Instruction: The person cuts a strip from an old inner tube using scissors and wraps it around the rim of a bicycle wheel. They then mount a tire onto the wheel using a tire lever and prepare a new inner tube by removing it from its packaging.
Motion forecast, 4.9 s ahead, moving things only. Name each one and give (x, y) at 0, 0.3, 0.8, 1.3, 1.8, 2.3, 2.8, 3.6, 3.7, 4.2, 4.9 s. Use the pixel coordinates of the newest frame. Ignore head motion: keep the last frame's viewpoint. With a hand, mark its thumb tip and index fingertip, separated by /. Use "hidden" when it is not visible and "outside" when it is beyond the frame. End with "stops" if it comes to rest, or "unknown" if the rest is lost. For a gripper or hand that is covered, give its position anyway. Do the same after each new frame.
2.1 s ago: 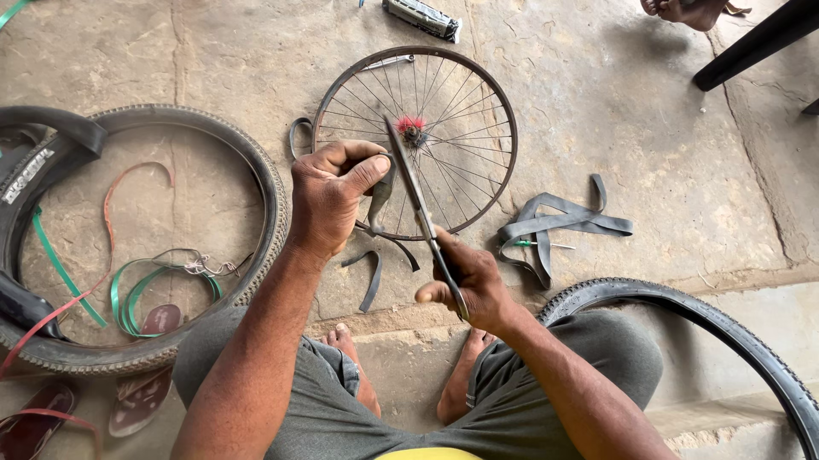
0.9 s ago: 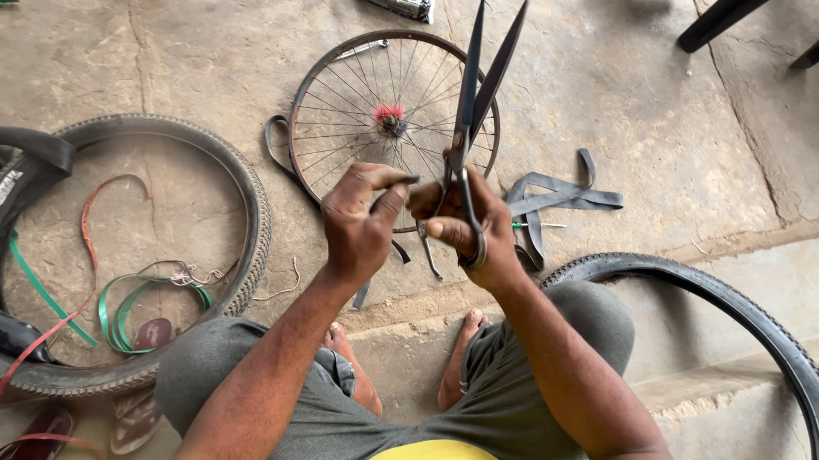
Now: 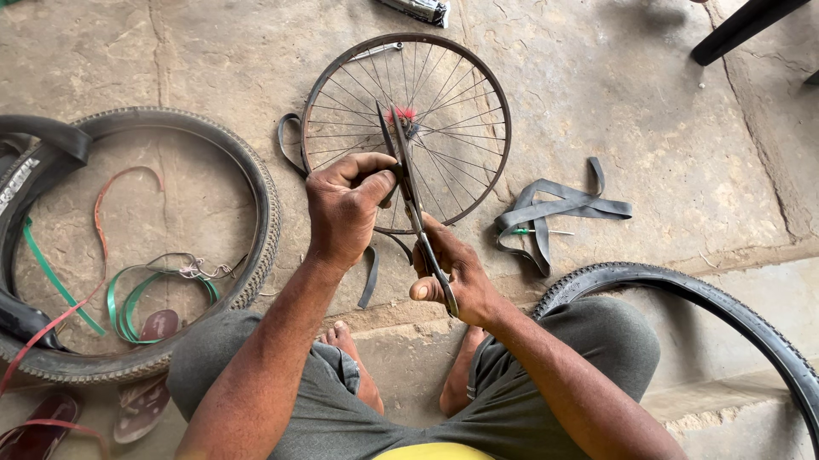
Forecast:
large metal scissors: (413, 211) (409, 210) (465, 160) (635, 133) (511, 159) (538, 130) (568, 139) (434, 166) (460, 158) (743, 134) (422, 143)
long gray rubber strip: (389, 179) (384, 178) (441, 214) (499, 188) (435, 176) (451, 203) (461, 193) (434, 236) (444, 232) (510, 169) (380, 170)
left hand: (389, 174)/(396, 163) (380, 172)/(386, 159) (431, 212)/(439, 208) (416, 235)/(421, 218) (441, 193)/(444, 165) (451, 240)/(447, 196) (442, 198)/(448, 198) (433, 213)/(437, 180) (432, 216)/(435, 199) (345, 162)/(348, 177) (376, 167)/(363, 133)
right hand: (413, 299)/(415, 214) (412, 298)/(413, 215) (437, 238)/(469, 170) (594, 162)/(609, 140) (502, 193)/(495, 186) (511, 167)/(550, 125) (540, 172)/(561, 130) (444, 235)/(435, 167) (468, 210)/(471, 158) (676, 147)/(747, 129) (411, 215)/(428, 142)

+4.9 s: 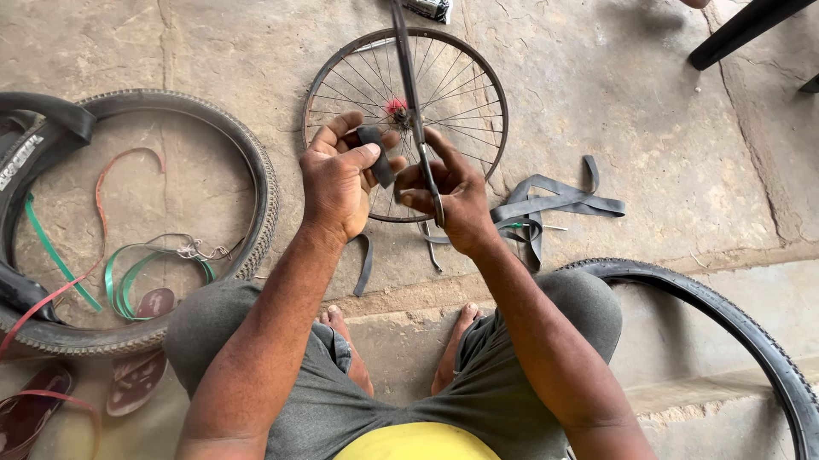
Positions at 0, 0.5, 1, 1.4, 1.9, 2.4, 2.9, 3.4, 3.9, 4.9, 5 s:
large metal scissors: (417, 128) (400, 132) (454, 107) (454, 103) (454, 102) (455, 104) (459, 105) (444, 126) (433, 121) (398, 165) (398, 167)
long gray rubber strip: (376, 153) (383, 172) (426, 185) (415, 191) (422, 198) (422, 195) (426, 190) (420, 184) (400, 180) (373, 168) (373, 170)
left hand: (372, 149)/(360, 117) (372, 151)/(362, 121) (421, 189)/(423, 161) (409, 172)/(411, 169) (418, 176)/(420, 169) (414, 177)/(417, 172) (415, 179)/(421, 177) (419, 180)/(421, 176) (396, 157)/(402, 155) (364, 138)/(366, 145) (363, 138)/(366, 145)
right hand: (405, 197)/(424, 128) (398, 208)/(407, 135) (440, 177)/(457, 113) (428, 175)/(458, 109) (431, 177)/(457, 112) (429, 179)/(457, 110) (431, 184)/(463, 110) (424, 175)/(464, 127) (406, 196)/(449, 120) (390, 257)/(416, 159) (393, 261)/(415, 161)

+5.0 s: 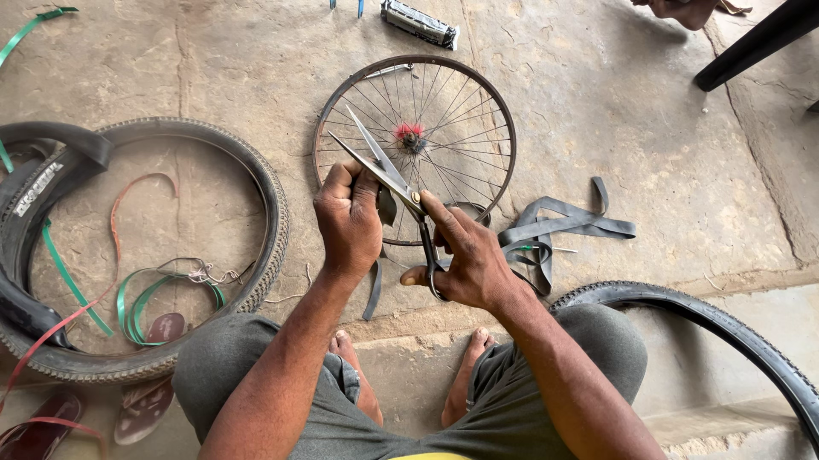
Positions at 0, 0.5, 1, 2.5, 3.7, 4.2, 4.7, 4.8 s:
large metal scissors: (409, 195) (412, 201) (493, 241) (497, 333) stops
long gray rubber strip: (385, 198) (379, 195) (348, 188) (470, 220) (488, 291) (443, 268) (438, 362) (438, 428)
left hand: (375, 168)/(378, 174) (368, 163)/(373, 167) (303, 143)/(350, 158) (474, 231)/(467, 231) (168, 362)/(161, 363) unknown
right hand: (404, 289)/(426, 189) (406, 263)/(423, 199) (497, 214)/(506, 207) (475, 228)/(462, 221) (751, 410)/(760, 406) (788, 359)/(788, 355) (738, 168)/(722, 166) (714, 135)/(687, 135)

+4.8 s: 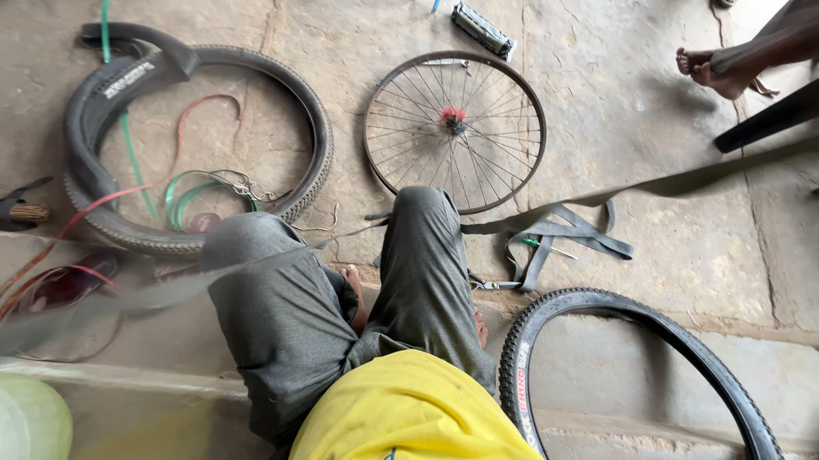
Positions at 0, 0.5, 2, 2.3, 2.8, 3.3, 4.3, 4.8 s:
long gray rubber strip: (466, 229) (401, 196) (428, 154) (428, 160) (430, 162) (409, 160) (427, 170) (427, 163)
left hand: outside/(45, 215) (208, 45)/(252, 56) (409, 118)/(403, 86) (409, 109)/(402, 84) (397, 104)/(398, 91) (395, 111)/(388, 96) (396, 129)/(397, 104) (399, 113)/(405, 110)
right hand: (700, 88)/(682, 90) outside (417, 108)/(410, 112) (413, 105)/(408, 112) (410, 105)/(405, 113) (396, 111)/(402, 110) (425, 101)/(425, 110) (427, 98)/(424, 108)

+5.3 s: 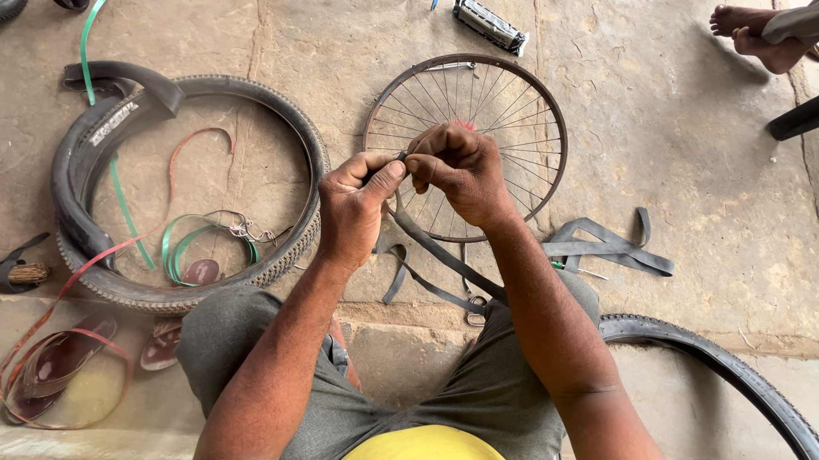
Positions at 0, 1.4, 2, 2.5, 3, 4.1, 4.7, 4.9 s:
long gray rubber strip: (420, 233) (406, 185) (426, 176) (432, 191) (433, 204) (472, 209) (481, 206) (466, 211)
left hand: (397, 165)/(403, 166) (399, 188)/(390, 189) (404, 188)/(399, 166) (434, 189)/(429, 169) (419, 207)/(418, 180) (453, 210)/(454, 195) (395, 224)/(392, 230) (397, 224)/(394, 231)
right hand: (412, 158)/(435, 167) (407, 189)/(415, 182) (446, 141)/(439, 131) (461, 211)/(439, 171) (441, 223)/(444, 215) (499, 201)/(504, 214) (513, 210)/(517, 219) (490, 215)/(493, 225)

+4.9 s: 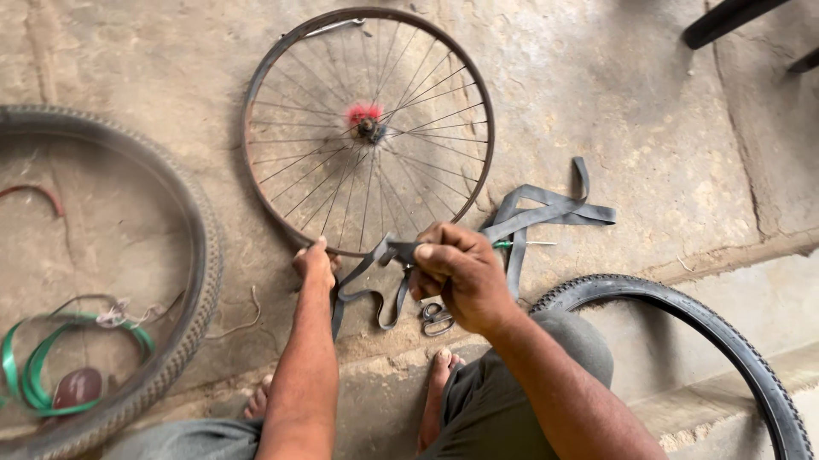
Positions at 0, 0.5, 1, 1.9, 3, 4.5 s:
long gray rubber strip: (394, 249) (406, 251) (365, 267) (414, 376) (437, 331) (374, 181)
spoked bicycle wheel with red hub tuft: (370, 130) (369, 131) (359, 113) (376, 328) (385, 327) (359, 239)
left hand: (323, 231)/(322, 237) (306, 217)/(323, 226) (275, 136)/(251, 139) (357, 359)/(321, 318) (407, 346)/(390, 335) (339, 195)/(304, 194)
right hand: (424, 248)/(430, 259) (426, 251)/(429, 263) (383, 271)/(396, 285) (432, 387)/(440, 386) (482, 317)/(483, 322) (419, 164)/(426, 176)

